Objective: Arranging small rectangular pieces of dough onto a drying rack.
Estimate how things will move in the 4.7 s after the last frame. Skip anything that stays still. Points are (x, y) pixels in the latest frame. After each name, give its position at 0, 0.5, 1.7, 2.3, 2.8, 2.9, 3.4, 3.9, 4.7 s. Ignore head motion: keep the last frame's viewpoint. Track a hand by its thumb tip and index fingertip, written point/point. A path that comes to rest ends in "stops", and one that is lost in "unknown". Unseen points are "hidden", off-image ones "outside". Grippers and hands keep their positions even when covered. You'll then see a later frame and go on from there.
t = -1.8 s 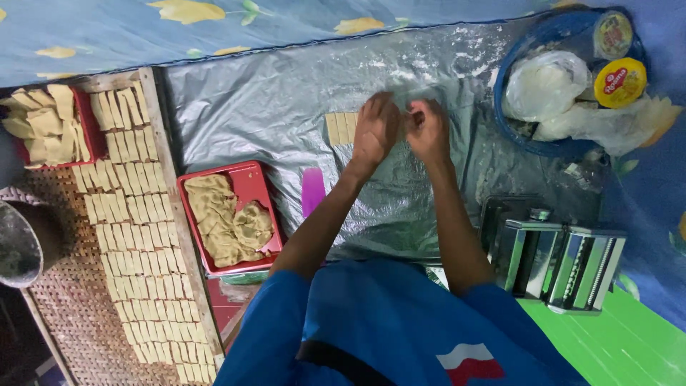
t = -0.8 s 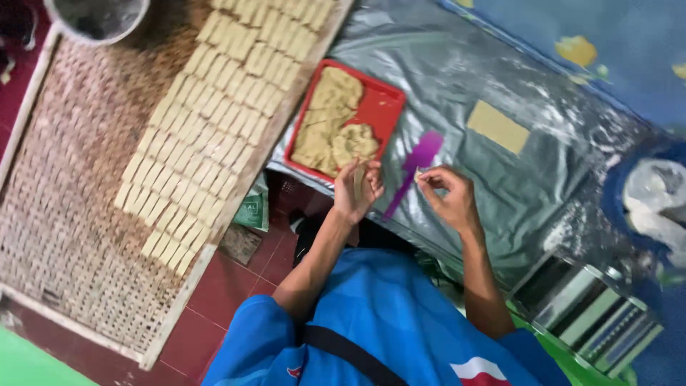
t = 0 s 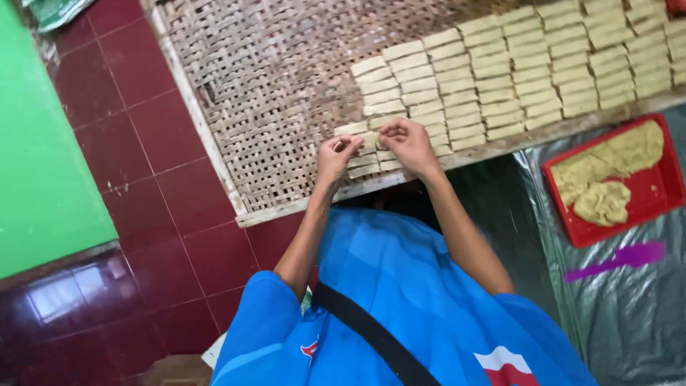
pale dough strip: (368, 139) (346, 108) hidden (363, 110) stops
pale dough strip: hidden hidden (328, 131) (347, 112) (350, 113) (350, 112) (363, 93) stops
left hand: (363, 142)/(359, 140) (334, 110)/(329, 108) (310, 101)/(347, 105) (342, 116)/(342, 110) (342, 116)/(342, 112) (342, 116)/(343, 112) (338, 115)/(337, 111) (412, 153)/(414, 150) (633, 277)/(637, 275)
right hand: (381, 141)/(382, 131) (358, 107)/(355, 100) (340, 114)/(332, 104) (358, 106)/(356, 102) (361, 110)/(360, 107) (362, 109)/(361, 106) (387, 110)/(386, 102) (462, 187)/(462, 181) (678, 311)/(683, 306)

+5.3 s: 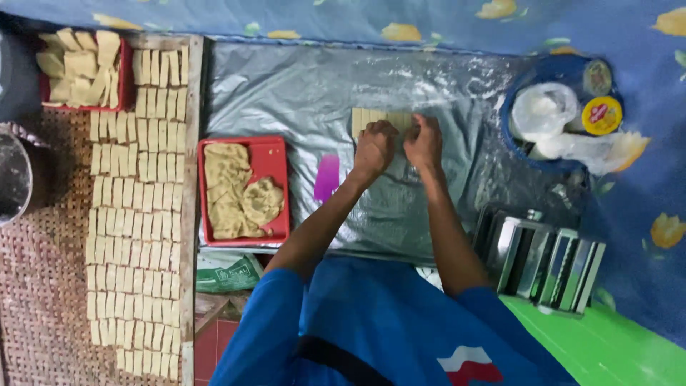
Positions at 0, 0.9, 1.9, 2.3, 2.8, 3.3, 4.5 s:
pale dough strip: hidden (409, 132) (314, 215) (191, 316) (126, 363) (133, 346) hidden
pale dough strip: hidden hidden (256, 246) hidden hidden hidden outside
left hand: (394, 138)/(398, 134) (407, 126)/(403, 122) (229, 237)/(248, 230) (176, 315)/(192, 302) (119, 372)/(121, 372) (116, 362)/(118, 366) outside
right hand: (411, 131)/(413, 117) (416, 126)/(417, 123) (314, 223)/(313, 218) (186, 325)/(177, 317) (124, 363)/(115, 364) (125, 340)/(121, 339) outside

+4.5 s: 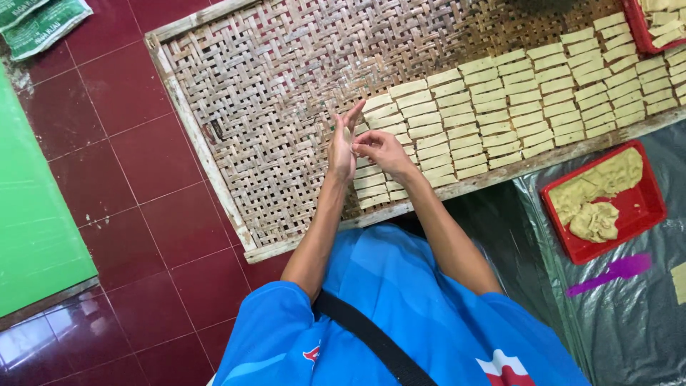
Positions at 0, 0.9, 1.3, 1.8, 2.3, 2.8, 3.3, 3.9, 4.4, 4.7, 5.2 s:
pale dough strip: (348, 136) (362, 126) (376, 116) stops
left hand: (336, 115)/(361, 99) (354, 131)/(353, 124) (350, 136)/(347, 130) (347, 140)/(343, 135) (344, 131)/(350, 135) (540, 244)/(539, 246) (622, 299)/(614, 302) (674, 352)/(676, 350) outside outside outside
right hand: (353, 148)/(354, 143) (374, 124)/(371, 120) (386, 127)/(385, 121) (423, 173)/(424, 166) (449, 210)/(451, 201) (540, 287)/(543, 282) (665, 355)/(673, 354) outside outside outside outside

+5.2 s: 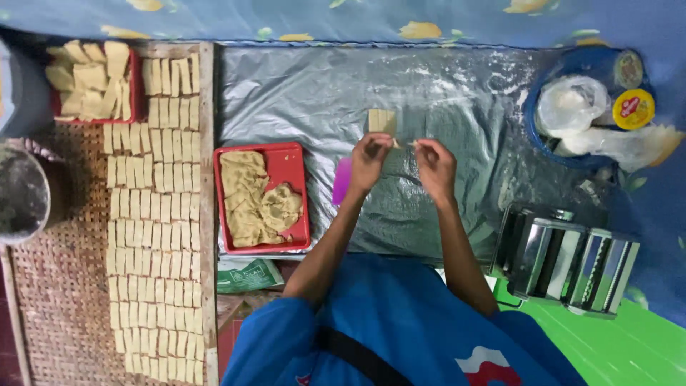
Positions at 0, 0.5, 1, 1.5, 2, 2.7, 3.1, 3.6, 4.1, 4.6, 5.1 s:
pale dough strip: (413, 144) (344, 221) (218, 299) (105, 369) (102, 355) (96, 351) stops
pale dough strip: (393, 144) (306, 231) (201, 314) hidden hidden hidden hidden hidden (236, 313) (222, 329) (169, 372)
left hand: (395, 143)/(391, 141) (286, 212)/(312, 205) (216, 303)/(214, 295) (105, 375)/(104, 376) (99, 365)/(99, 368) (106, 363)/(105, 366) outside/(118, 384) (153, 353)/(167, 330) (214, 309)/(226, 288) (226, 330)/(223, 326) (173, 372)/(171, 372)
right hand: (418, 148)/(417, 143) (349, 226)/(350, 220) (225, 296)/(217, 293) (105, 363)/(97, 357) (102, 348)/(100, 346) (113, 347)/(108, 344) (159, 337)/(155, 331) (209, 337)/(208, 328) (256, 305)/(255, 298) (230, 318)/(226, 314) (180, 352)/(177, 349)

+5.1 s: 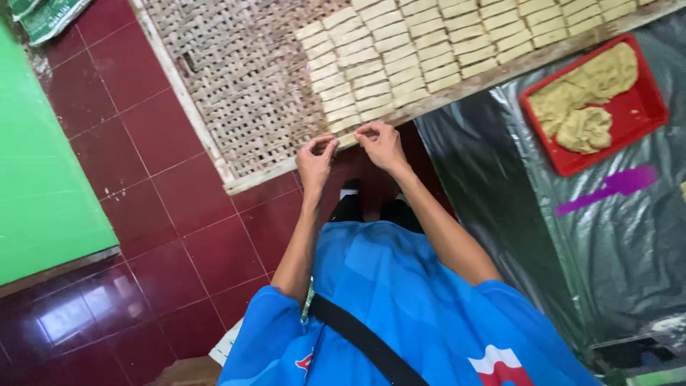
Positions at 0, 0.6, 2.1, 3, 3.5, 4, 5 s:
pale dough strip: (346, 140) (316, 119) (333, 132) stops
pale dough strip: outside outside outside outside outside outside (373, 128)
pale dough strip: outside outside outside outside outside (610, 182) (374, 147)
left hand: (337, 142)/(331, 139) (311, 126)/(307, 121) (637, 249)/(646, 251) outside outside outside (367, 136)/(363, 134)
right hand: (360, 139)/(359, 134) (330, 118)/(328, 115) (661, 242)/(668, 238) outside outside outside (380, 131)/(378, 111)

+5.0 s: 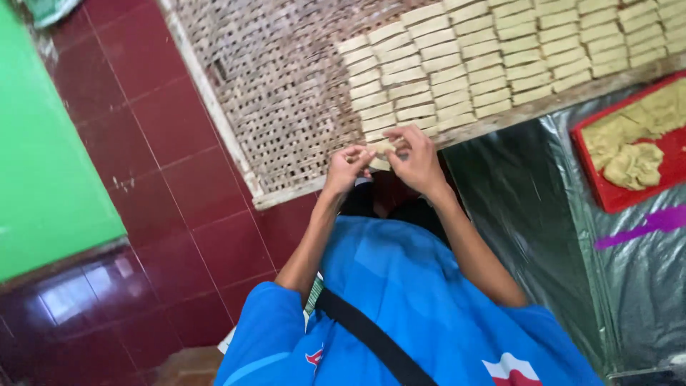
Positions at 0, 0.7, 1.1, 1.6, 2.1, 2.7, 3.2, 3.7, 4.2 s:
pale dough strip: (379, 148) (340, 129) (330, 124) (330, 134) stops
pale dough strip: (379, 164) (339, 143) (330, 133) (340, 126) stops
pale dough strip: hidden hidden hidden hidden hidden hidden (312, 129) (327, 119) (332, 116)
left hand: (373, 153)/(370, 151) (337, 138)/(334, 136) (327, 124)/(326, 121) (334, 125)/(328, 122) (334, 128)/(326, 123) (328, 123)/(321, 121) (294, 97)/(318, 86) (327, 115)/(322, 103) (330, 122)/(324, 111)
right hand: (386, 153)/(385, 134) (353, 128)/(352, 123) (337, 119)/(337, 113) (348, 127)/(349, 120) (349, 126)/(354, 123) (351, 123)/(354, 122) (326, 127)/(329, 127) (339, 123)/(340, 116) (345, 113)/(346, 109)

